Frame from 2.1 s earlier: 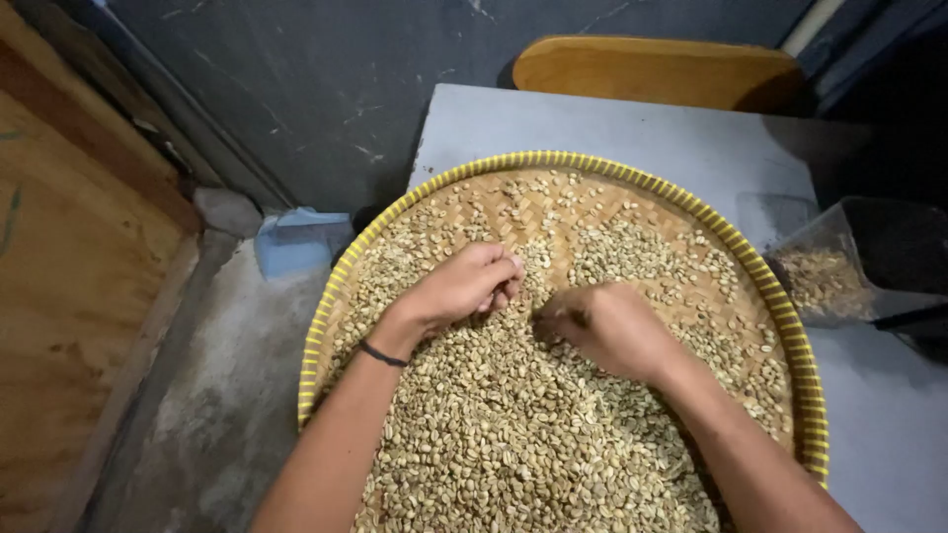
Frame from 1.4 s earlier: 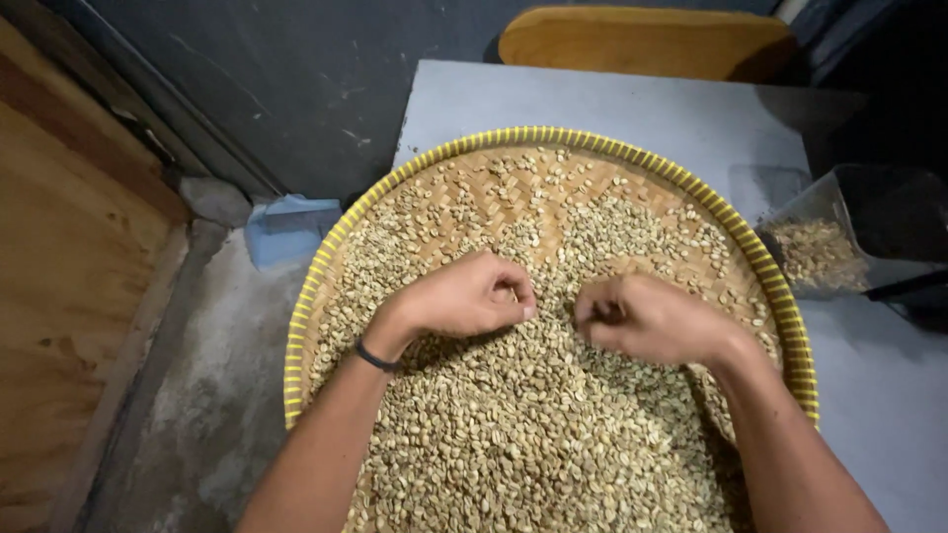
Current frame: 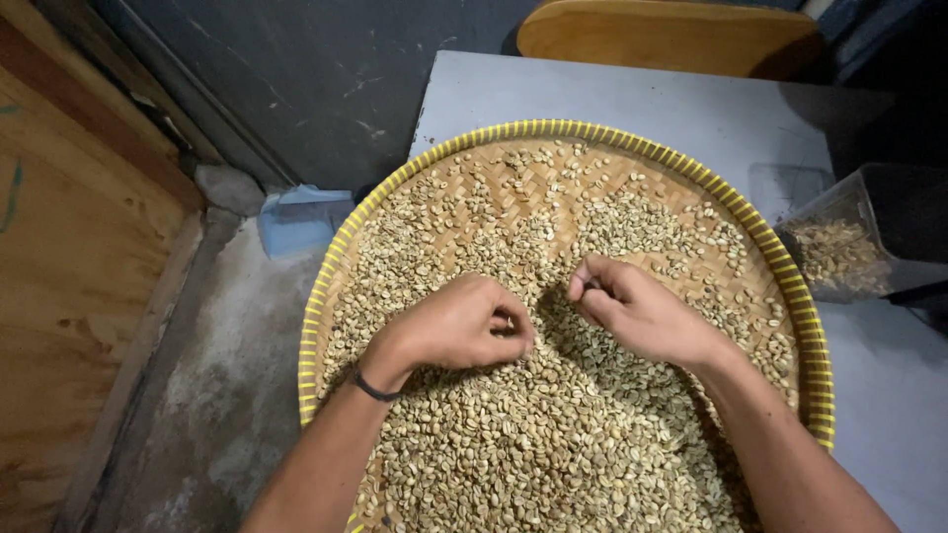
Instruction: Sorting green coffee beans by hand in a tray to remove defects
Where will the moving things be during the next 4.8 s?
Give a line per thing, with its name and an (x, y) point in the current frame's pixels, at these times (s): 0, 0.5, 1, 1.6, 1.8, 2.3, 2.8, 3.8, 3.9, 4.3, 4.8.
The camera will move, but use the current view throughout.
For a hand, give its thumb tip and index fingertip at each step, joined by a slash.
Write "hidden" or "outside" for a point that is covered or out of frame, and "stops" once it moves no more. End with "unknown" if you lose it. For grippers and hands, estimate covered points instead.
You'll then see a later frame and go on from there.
pile of green coffee beans: (533, 397) (533, 397) (533, 397) (564, 344) (558, 325) (573, 360) (544, 390) (528, 390) stops
small handful of defective coffee beans: hidden (569, 303) (605, 282) hidden hidden hidden hidden hidden hidden hidden hidden
left hand: (527, 340)/(526, 348) (532, 257)/(582, 273) (587, 230)/(634, 242) (652, 380)/(626, 312) (661, 414)/(634, 321) (620, 341)/(594, 262) (604, 318)/(569, 262) (485, 275)/(494, 269) (481, 279)/(492, 272) (483, 276)/(493, 266) (487, 277)/(487, 277)
right hand: (588, 296)/(572, 308) (599, 265)/(576, 265) (661, 250)/(619, 260) (734, 252)/(770, 317) outside/(937, 214) (859, 180)/(841, 170) (619, 224)/(612, 223) (575, 267)/(564, 257) (557, 275)/(553, 266) (572, 268)/(566, 258) (536, 289)/(523, 281)

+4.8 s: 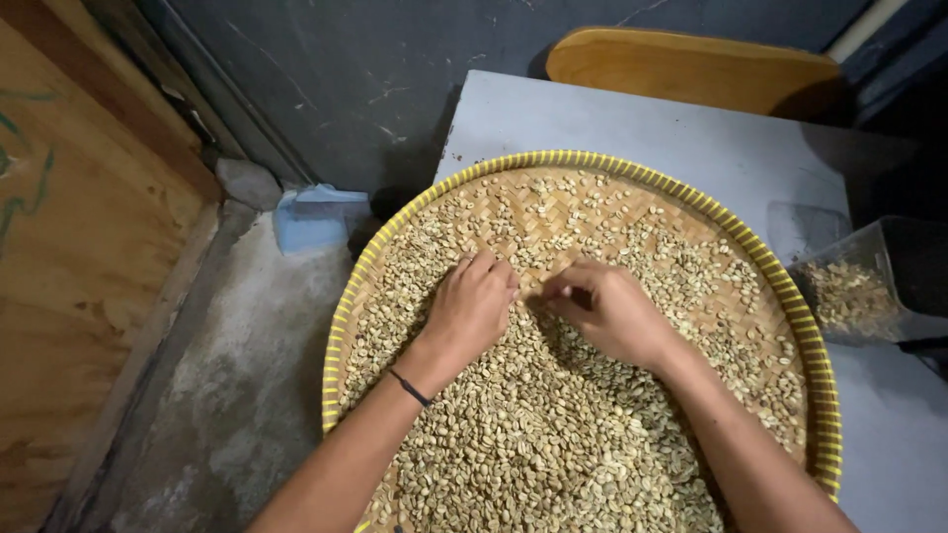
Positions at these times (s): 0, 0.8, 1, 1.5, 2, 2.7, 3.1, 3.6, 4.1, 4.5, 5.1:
left hand: (507, 296)/(507, 297) (506, 297)/(503, 285) (506, 276)/(508, 277) (496, 271)/(508, 277) (518, 301)/(520, 299) (491, 258)/(495, 265) (485, 306)/(499, 298) (491, 286)/(494, 299) (464, 245)/(470, 256) (485, 308)/(490, 306) (462, 253)/(463, 263)
right hand: (555, 313)/(543, 304) (597, 274)/(586, 274) (599, 267)/(575, 271) (564, 316)/(566, 312) (611, 278)/(591, 284) (579, 306)/(583, 295) (614, 260)/(601, 256) (552, 299)/(529, 283) (519, 334)/(504, 327) (560, 306)/(551, 291) (518, 320)/(509, 311)

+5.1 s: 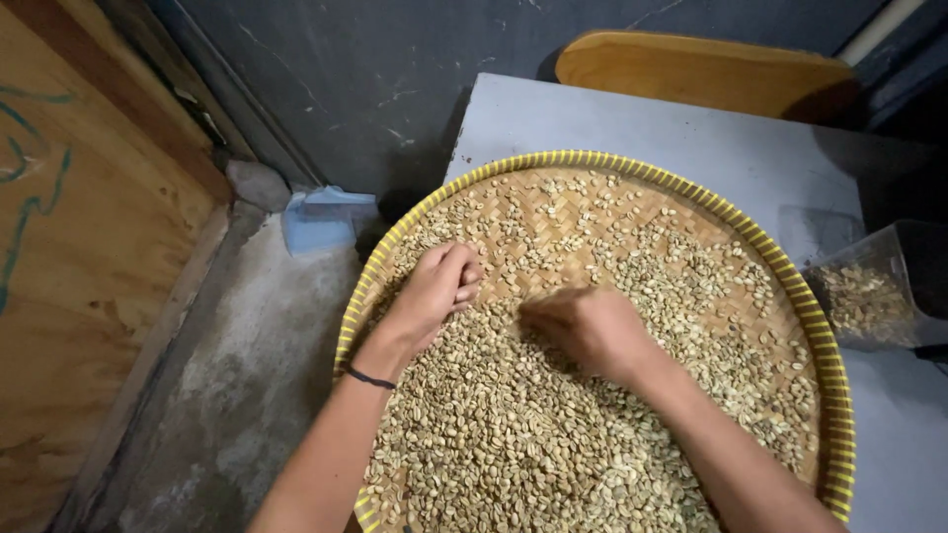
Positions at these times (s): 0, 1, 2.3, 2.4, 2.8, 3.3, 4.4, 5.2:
left hand: (473, 255)/(474, 265) (467, 300)/(481, 298) (481, 330)/(482, 331) (479, 329)/(479, 334) (464, 273)/(466, 279) (442, 262)/(463, 270) (482, 273)/(501, 292) (491, 334)/(501, 332)
right hand: (529, 322)/(520, 313) (556, 312)/(541, 300) (518, 329)/(506, 318) (525, 320)/(517, 314) (508, 320)/(490, 317) (497, 327)/(496, 317) (544, 355)/(536, 347) (588, 299)/(563, 312)

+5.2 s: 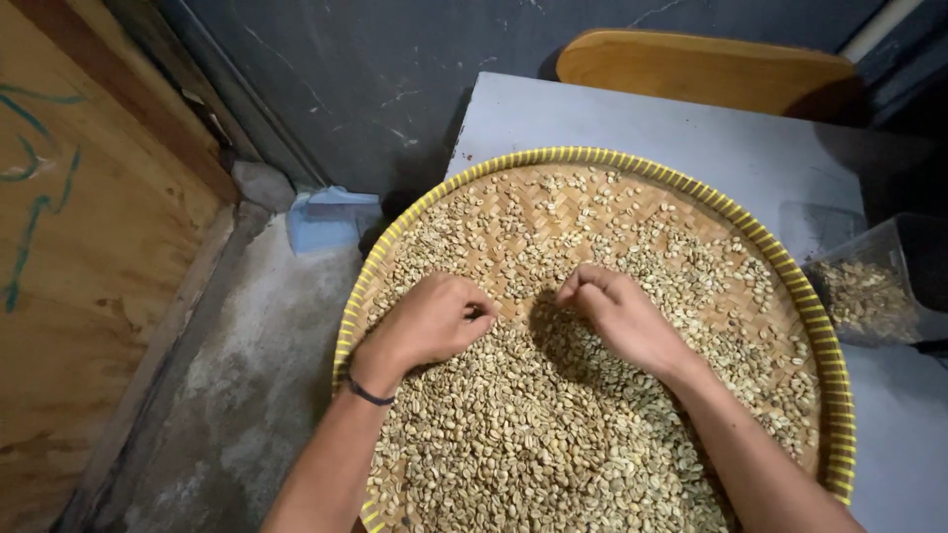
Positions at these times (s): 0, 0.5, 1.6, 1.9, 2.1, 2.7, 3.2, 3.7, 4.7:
pile of green coffee beans: (548, 412) (548, 412) (548, 412) (548, 412) (573, 361) (558, 388) (560, 404) stops
left hand: (487, 325)/(496, 323) (507, 266)/(516, 281) (764, 338)/(744, 285) (719, 338)/(700, 303) (754, 423)/(734, 341) (663, 372)/(648, 302) (571, 322)/(556, 264) (610, 300)/(600, 256) (587, 304)/(588, 303)
right hand: (583, 290)/(558, 303) (535, 338)/(539, 330) (688, 296)/(685, 307) (791, 277)/(808, 331) outside (678, 265)/(691, 222) (575, 373)/(574, 300) (647, 374)/(615, 363) (625, 301)/(622, 295)

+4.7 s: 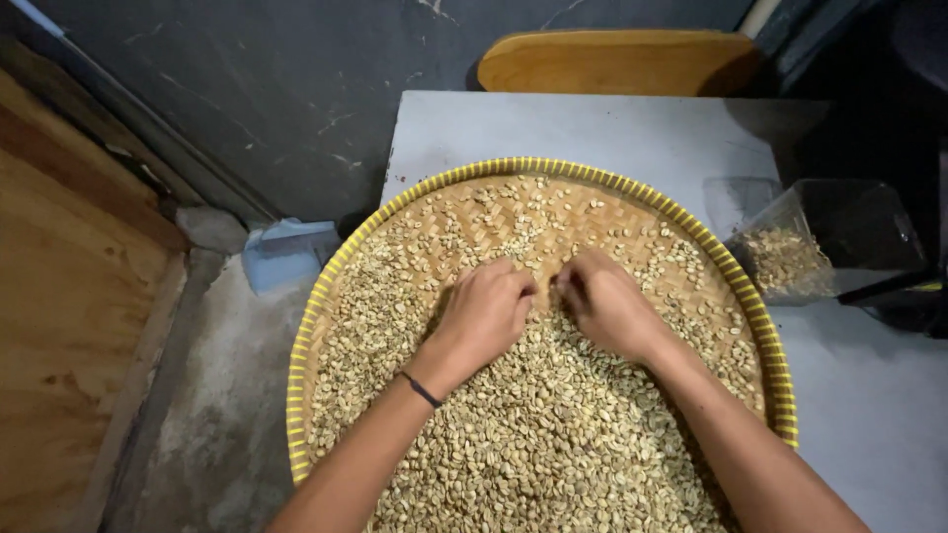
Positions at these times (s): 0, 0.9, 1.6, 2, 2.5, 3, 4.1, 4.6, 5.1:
left hand: (527, 310)/(529, 308) (483, 259)/(485, 258) (509, 307)/(512, 303) (495, 285)/(497, 291) (484, 264)/(492, 262) (506, 266)/(509, 264) (503, 267)/(514, 266) (510, 255)/(499, 263) (466, 236)/(475, 248)
right hand: (565, 299)/(563, 293) (544, 295)/(528, 285) (554, 281)/(548, 290) (540, 298)/(519, 292) (528, 313)/(528, 305) (575, 253)/(559, 247) (557, 233)/(557, 251) (550, 254)/(533, 245) (542, 264)/(534, 257)

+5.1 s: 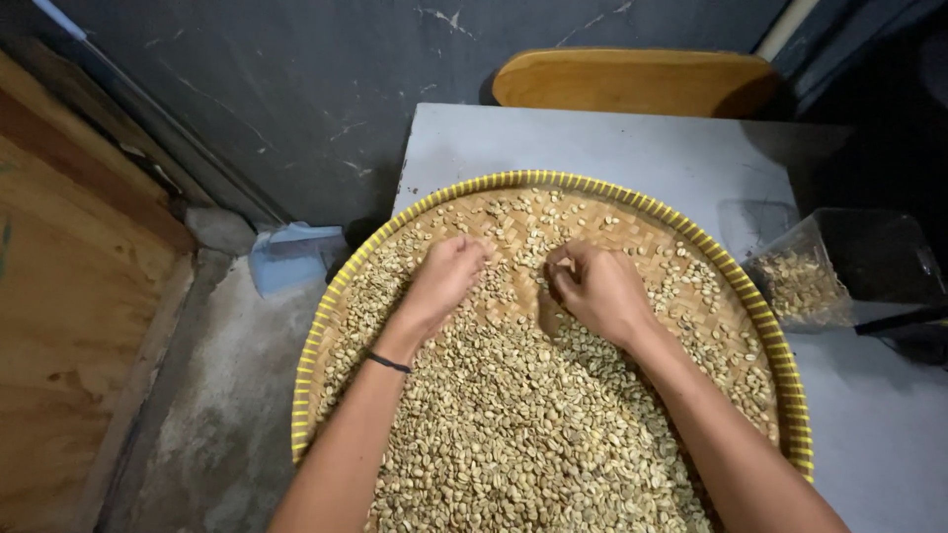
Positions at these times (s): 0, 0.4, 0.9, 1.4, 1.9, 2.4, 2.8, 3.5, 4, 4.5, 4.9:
left hand: (481, 256)/(489, 267) (482, 306)/(488, 302) (468, 281)/(481, 264) (471, 272)/(484, 250) (482, 277)/(496, 269) (490, 284)/(496, 282) (486, 290)/(486, 294) (466, 253)/(470, 262) (459, 260)/(469, 257) (476, 299)/(478, 299) (440, 262)/(434, 267)
right hand: (557, 286)/(549, 278) (558, 284)/(552, 279) (521, 302)/(507, 289) (567, 303)/(557, 298) (564, 304)/(559, 297) (568, 301)/(560, 298) (599, 271)/(595, 269) (608, 247)/(605, 238) (578, 277)/(584, 273) (568, 287)/(569, 292) (520, 321)/(508, 337)

